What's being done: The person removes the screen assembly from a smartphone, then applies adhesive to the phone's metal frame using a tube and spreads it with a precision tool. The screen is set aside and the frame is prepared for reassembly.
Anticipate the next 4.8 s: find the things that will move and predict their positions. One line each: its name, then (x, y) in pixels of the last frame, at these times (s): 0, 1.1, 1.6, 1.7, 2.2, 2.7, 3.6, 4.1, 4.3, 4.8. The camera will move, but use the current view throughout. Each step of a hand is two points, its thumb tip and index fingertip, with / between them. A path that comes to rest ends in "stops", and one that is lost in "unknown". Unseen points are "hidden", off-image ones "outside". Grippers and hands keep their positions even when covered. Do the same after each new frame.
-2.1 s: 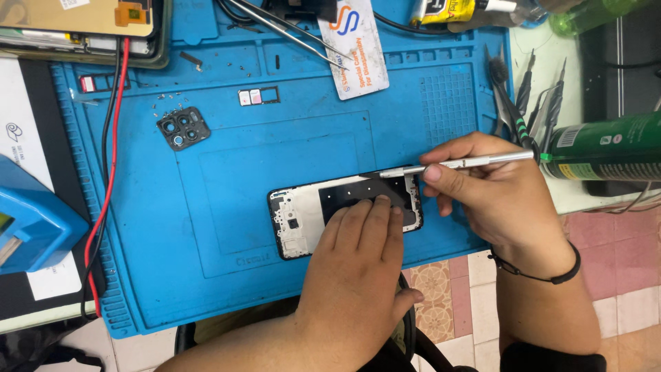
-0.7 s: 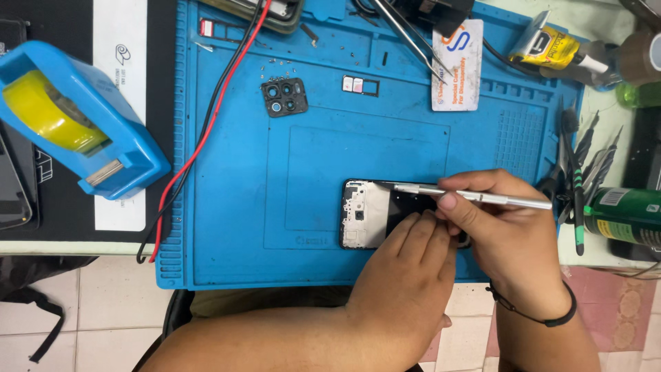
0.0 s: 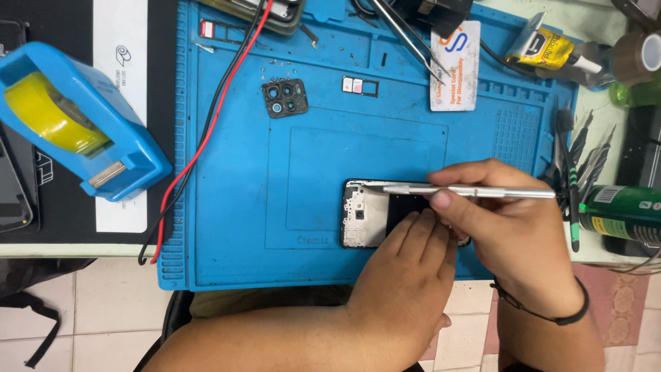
silver precision craft knife: (461, 191) (514, 303) (605, 295) (617, 252) (505, 158) (494, 154) (590, 234) (529, 220) (529, 219) (534, 224)
left hand: (447, 322)/(449, 229) (424, 312)/(423, 224) (448, 244)/(452, 183) (432, 210)/(441, 143) (412, 217)/(429, 121) (413, 220)/(433, 127) (415, 219)/(426, 130) stops
right hand: (444, 197)/(444, 180) (505, 280)/(519, 277) (558, 291)/(562, 276) (558, 265)/(554, 251) (481, 190)/(483, 173) (470, 191)/(473, 180) (582, 247)/(564, 249) (511, 223)/(512, 214) (507, 219)/(510, 209) (513, 222)/(514, 217)

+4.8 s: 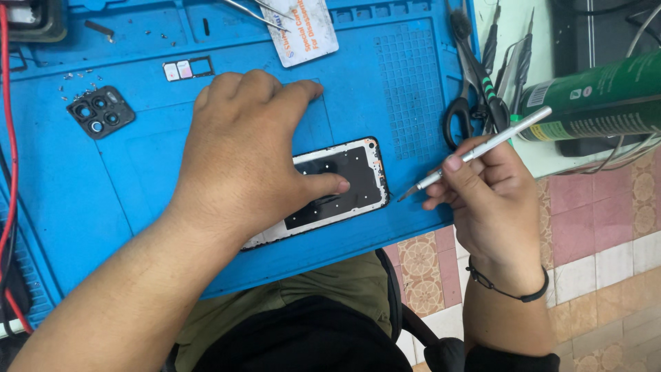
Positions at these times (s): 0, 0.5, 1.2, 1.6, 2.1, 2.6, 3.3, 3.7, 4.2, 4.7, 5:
silver precision craft knife: (474, 153) (473, 153) (580, 218) (541, 216) (548, 226) (551, 211) (549, 245) (518, 206) (486, 155) (481, 173) (559, 199)
left hand: (340, 191)/(310, 90) (340, 191)/(312, 92) (333, 189)/(312, 95) (328, 189)/(306, 94) (329, 189)/(308, 92) (333, 189)/(309, 92) (334, 189)/(310, 92) (335, 190)/(313, 90) (342, 193)/(322, 94) stops
right hand: (453, 158)/(453, 152) (447, 158)/(451, 151) (563, 218)/(570, 217) (528, 198)/(538, 201) (536, 204)/(548, 210) (548, 189)/(545, 202) (525, 221)/(544, 224) (481, 211)/(482, 195) (442, 186)/(448, 169) (449, 182)/(455, 176) (559, 203)/(548, 204)

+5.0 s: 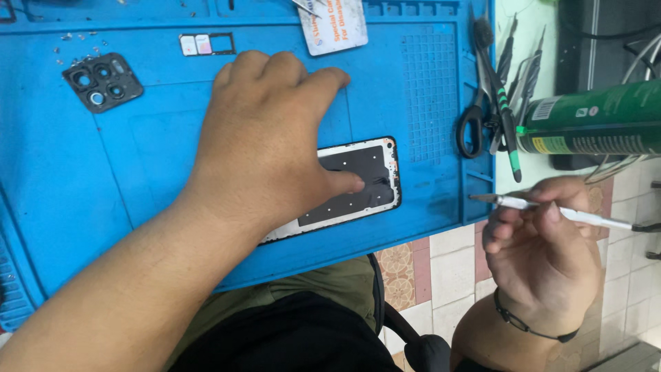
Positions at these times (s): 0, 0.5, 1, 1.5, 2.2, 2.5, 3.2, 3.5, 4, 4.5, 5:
silver precision craft knife: (550, 210) (509, 235) (501, 244) (480, 247) (479, 234) (473, 244) (512, 230) (498, 229) (509, 248) (496, 200) (499, 172)
left hand: (351, 184)/(342, 84) (342, 188)/(326, 84) (340, 188)/(327, 84) (341, 187)/(327, 86) (345, 189)/(329, 87) (343, 189)/(327, 88) (345, 189)/(326, 90) (340, 189)/(326, 93) (344, 188)/(329, 91) (348, 189)/(334, 90) (357, 198)/(342, 97)
right hand: (551, 213)/(540, 213) (490, 209)/(507, 216) (481, 217)/(502, 222) (464, 227)/(469, 224) (465, 211)/(474, 213) (460, 224)/(469, 221) (502, 206)/(511, 210) (494, 201)/(495, 216) (500, 221)/(509, 231) (478, 212)/(475, 202) (464, 183)/(468, 178)

